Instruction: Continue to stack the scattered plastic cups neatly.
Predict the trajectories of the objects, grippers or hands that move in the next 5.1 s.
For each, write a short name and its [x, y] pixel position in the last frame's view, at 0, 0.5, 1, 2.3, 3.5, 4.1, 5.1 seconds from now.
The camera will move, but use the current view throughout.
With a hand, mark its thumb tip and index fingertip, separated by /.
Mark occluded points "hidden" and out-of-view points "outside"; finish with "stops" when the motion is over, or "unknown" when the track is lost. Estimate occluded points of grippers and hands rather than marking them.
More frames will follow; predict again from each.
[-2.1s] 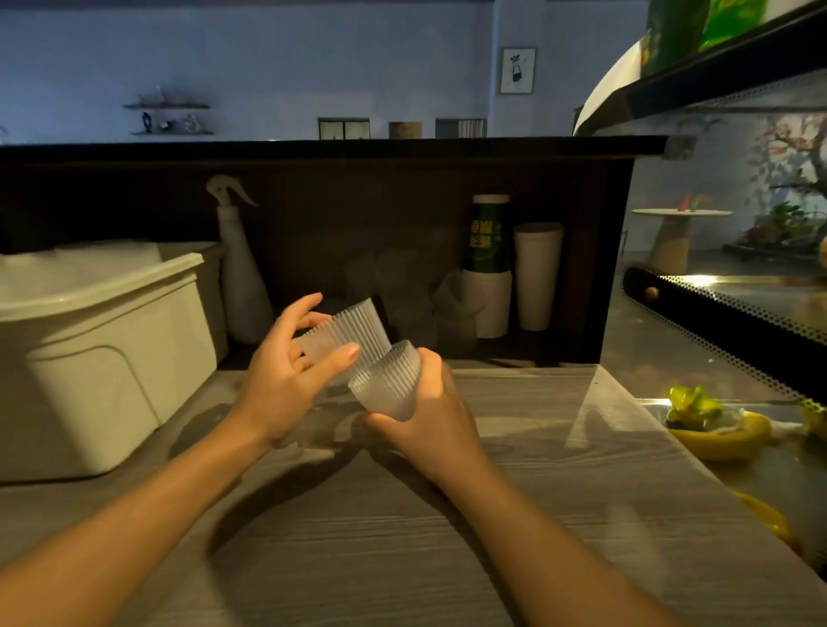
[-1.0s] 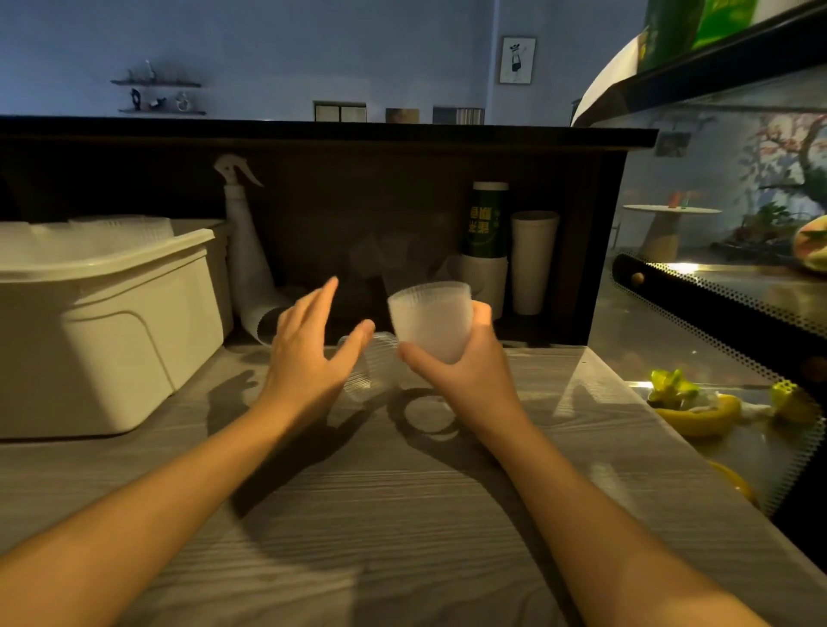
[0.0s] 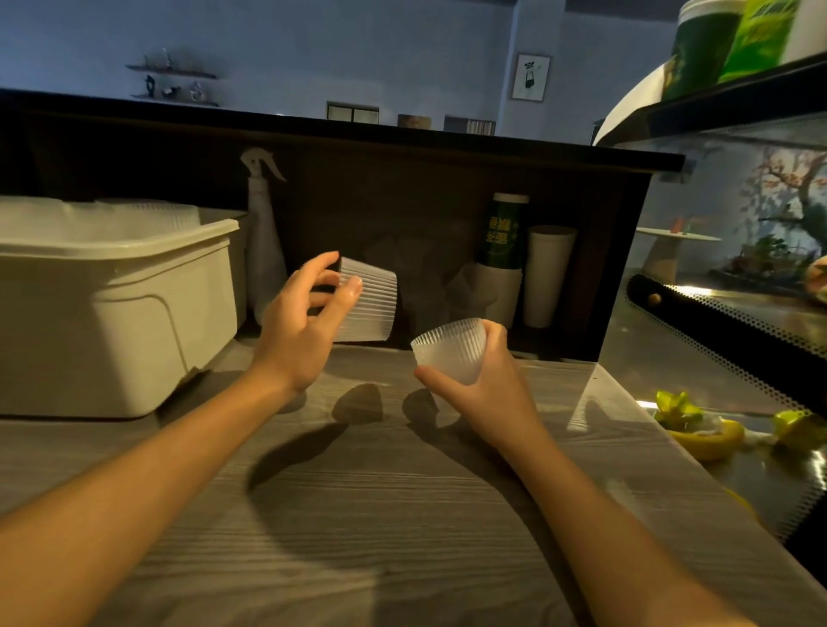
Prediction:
stack of ribbed clear plastic cups: [451, 353] [423, 364] [439, 356] [442, 351] [459, 356] [568, 343] [541, 341]
ribbed clear plastic cup: [362, 301] [397, 326] hidden hidden hidden hidden hidden
ribbed clear plastic cup: [297, 312] [297, 312] [297, 312] [372, 311] hidden hidden hidden
ribbed clear plastic cup: hidden hidden hidden hidden hidden [440, 287] [459, 310]
left hand: [355, 278]/[341, 251] [396, 312]/[396, 274] [434, 334]/[455, 301] [379, 321]/[333, 280] [454, 370]/[455, 314] [491, 306]/[462, 286] [482, 317]/[450, 284]
right hand: [414, 369]/[467, 319] [389, 393]/[434, 324] [396, 387]/[439, 316] [410, 368]/[463, 326] [417, 388]/[462, 323] [534, 338]/[581, 337] [511, 348]/[563, 330]

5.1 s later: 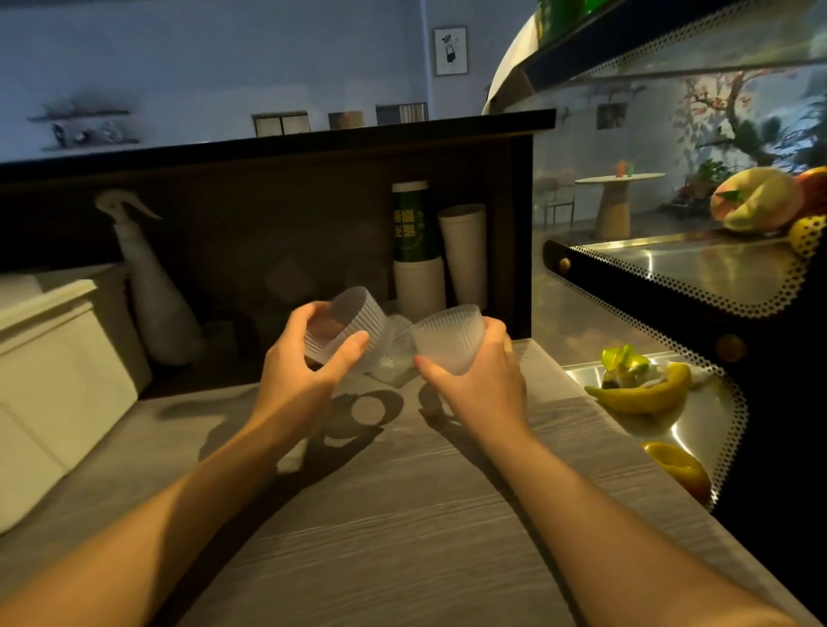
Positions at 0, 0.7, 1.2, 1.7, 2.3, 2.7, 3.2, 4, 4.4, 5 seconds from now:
stack of ribbed clear plastic cups: [450, 339] [376, 391] [423, 336] [440, 341] [416, 360] [416, 360] [384, 383] [420, 330] [474, 331] [438, 347]
ribbed clear plastic cup: [346, 328] [334, 371] hidden hidden hidden hidden hidden hidden hidden hidden
ribbed clear plastic cup: hidden [241, 383] [241, 383] [222, 406] [218, 334] [210, 322] [322, 373] hidden hidden hidden
ribbed clear plastic cup: [393, 350] [393, 350] [393, 350] [393, 350] [393, 350] [393, 350] [393, 350] [393, 350] [392, 351] [328, 348]
left hand: [368, 332]/[335, 300] [350, 377]/[332, 323] [361, 385]/[353, 326] [226, 346]/[174, 343] [260, 332]/[202, 326] [193, 307]/[172, 297] [339, 353]/[315, 298] [339, 324]/[321, 298] [422, 355]/[372, 326] [353, 338]/[306, 306]
right hand: [416, 355]/[473, 320] [344, 435]/[369, 346] [398, 378]/[436, 310] [411, 374]/[461, 313] [388, 395]/[432, 327] [381, 397]/[431, 329] [356, 425]/[382, 337] [394, 366]/[441, 305] [443, 347]/[503, 313] [410, 375]/[462, 322]

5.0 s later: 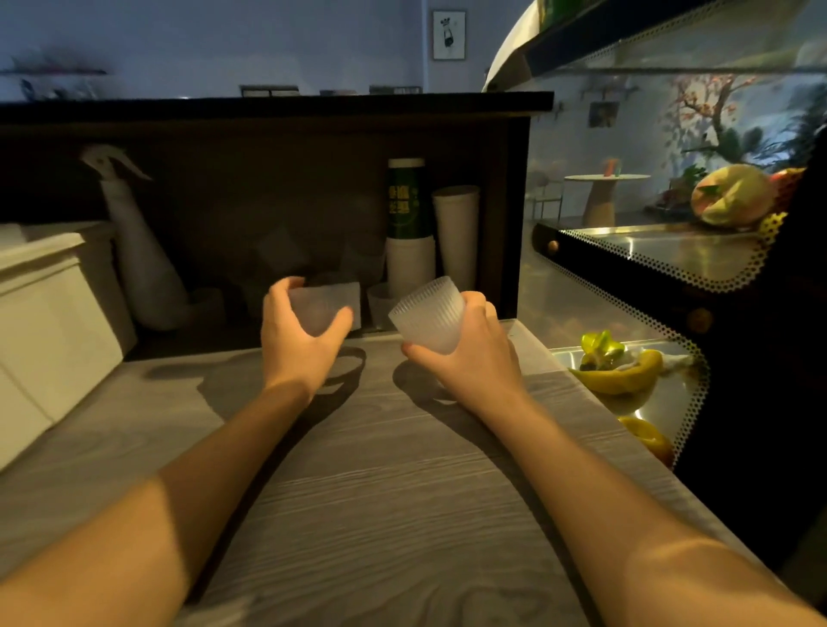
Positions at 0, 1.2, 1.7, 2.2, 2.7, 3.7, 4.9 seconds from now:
stack of ribbed clear plastic cups: [429, 317] [430, 315] [487, 299] [473, 300] [410, 320] [383, 328] [421, 308]
ribbed clear plastic cup: [326, 308] [411, 303] hidden hidden hidden hidden hidden
ribbed clear plastic cup: [385, 305] [385, 305] [385, 305] [394, 294] [314, 310] hidden hidden
left hand: [346, 305]/[301, 272] [406, 297]/[394, 264] [402, 281]/[354, 283] [387, 272]/[365, 286] [281, 291]/[282, 275] [333, 312]/[321, 284] [300, 274]/[302, 269]
right hand: [401, 342]/[454, 295] [399, 346]/[444, 294] [456, 309]/[510, 294] [445, 314]/[502, 292] [394, 354]/[431, 293] [366, 372]/[398, 306] [398, 339]/[449, 289]

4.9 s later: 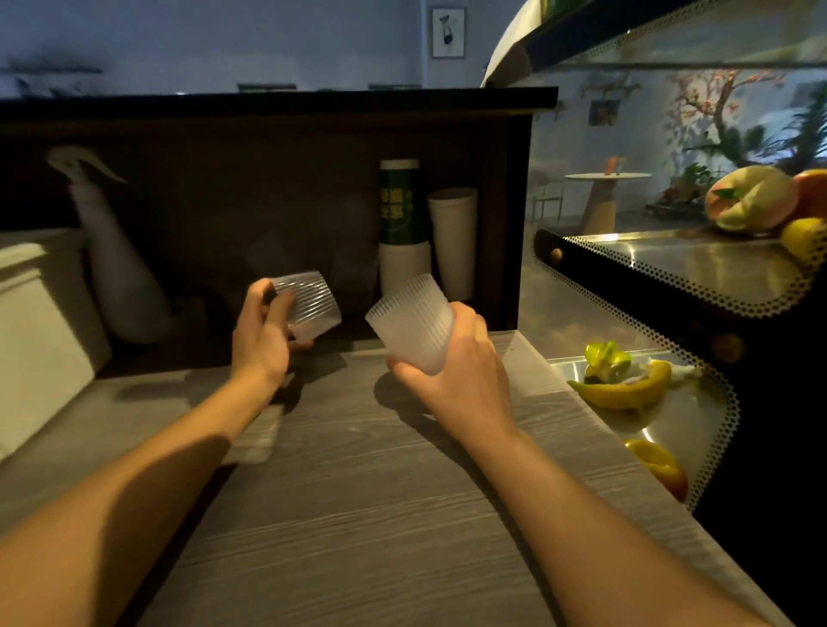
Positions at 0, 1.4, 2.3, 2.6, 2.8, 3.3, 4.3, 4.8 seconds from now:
stack of ribbed clear plastic cups: [413, 324] [376, 336] [442, 311] [442, 312] [441, 311] [428, 314] [407, 321] [454, 307]
ribbed clear plastic cup: [354, 259] [354, 259] [353, 269] [351, 267] [352, 270] [321, 288] hidden hidden
left hand: [283, 286]/[286, 281] [297, 340]/[296, 301] [372, 274]/[334, 261] [364, 279]/[324, 261] [355, 290]/[331, 271] [321, 290]/[297, 264] [356, 284]/[364, 258] [332, 275]/[323, 288]
right hand: [388, 359]/[444, 303] [351, 383]/[399, 314] [411, 333]/[474, 298] [411, 334]/[474, 298] [409, 335]/[473, 299] [400, 346]/[463, 294] [382, 364]/[427, 299] [417, 328]/[482, 295]

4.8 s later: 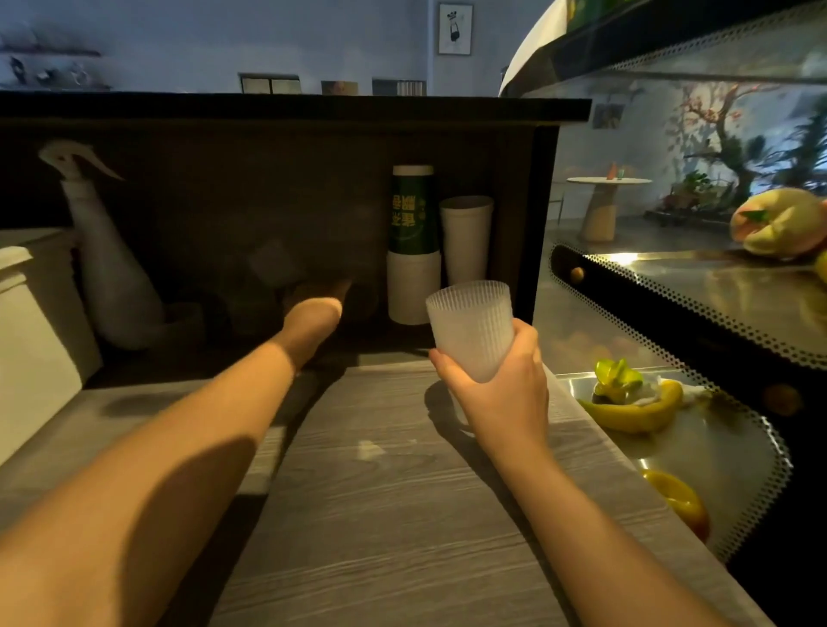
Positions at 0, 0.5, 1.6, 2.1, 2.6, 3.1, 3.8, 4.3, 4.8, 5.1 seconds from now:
stack of ribbed clear plastic cups: [472, 330] [464, 329] [418, 350] [417, 339] [434, 332] [427, 332] [429, 333] [411, 338] [357, 382] [346, 387]
ribbed clear plastic cup: [358, 297] [346, 293] [378, 319] [404, 321] hidden hidden hidden hidden hidden hidden
ribbed clear plastic cup: [274, 264] [274, 264] [274, 264] [274, 264] [274, 264] [269, 272] [278, 305] [281, 310] [294, 356] [315, 376]
left hand: [338, 284]/[327, 297] [364, 270]/[348, 279] [389, 326]/[351, 253] [374, 342]/[376, 289] [280, 298]/[249, 291] [319, 294]/[292, 246] [322, 310]/[292, 293] [274, 285]/[256, 271] [305, 323]/[303, 276] [334, 357]/[311, 295]
right hand: [433, 351]/[501, 316] [426, 355]/[493, 316] [381, 387]/[439, 324] [379, 379]/[440, 324] [396, 368]/[461, 319] [391, 370]/[456, 318] [394, 368]/[460, 319] [385, 384]/[442, 315] [336, 434]/[376, 333] [326, 442]/[360, 341]

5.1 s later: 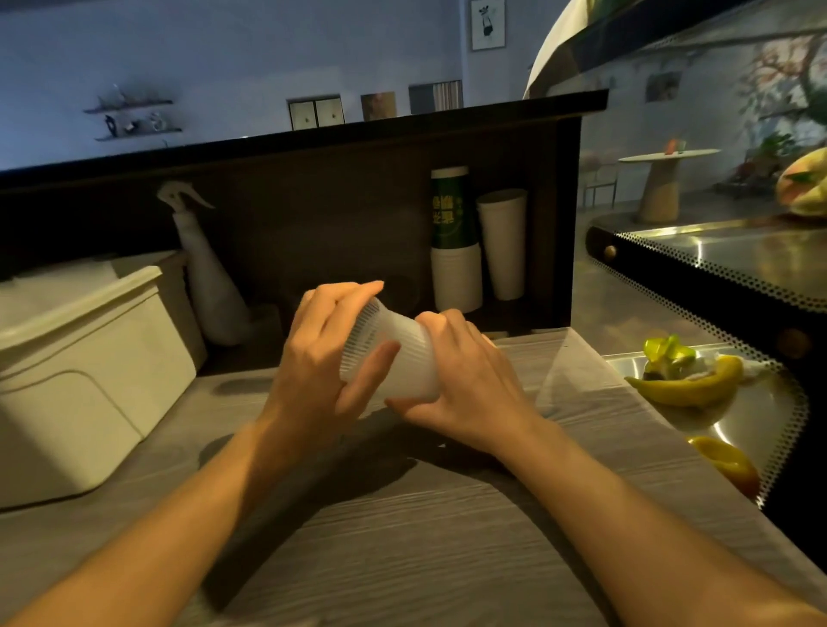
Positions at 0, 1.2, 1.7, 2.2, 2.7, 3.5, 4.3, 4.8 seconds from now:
stack of ribbed clear plastic cups: [401, 358] [485, 309] [480, 310] [448, 328] [425, 346] [393, 319] stops
ribbed clear plastic cup: [313, 309] [313, 309] [313, 309] [313, 309] [313, 309] [313, 309] [295, 287] [288, 288]
left hand: [390, 328]/[369, 283] [434, 286]/[386, 265] [382, 281]/[353, 275] [341, 268]/[353, 252] [368, 303]/[365, 267] [329, 322]/[318, 297] [325, 289]/[295, 252] [310, 277]/[267, 259]
right hand: [388, 403]/[410, 320] [463, 343]/[523, 281] [463, 343]/[515, 284] [437, 369]/[472, 298] [412, 385]/[441, 309] [382, 360]/[418, 296] [374, 353]/[418, 285] [376, 354]/[419, 286]

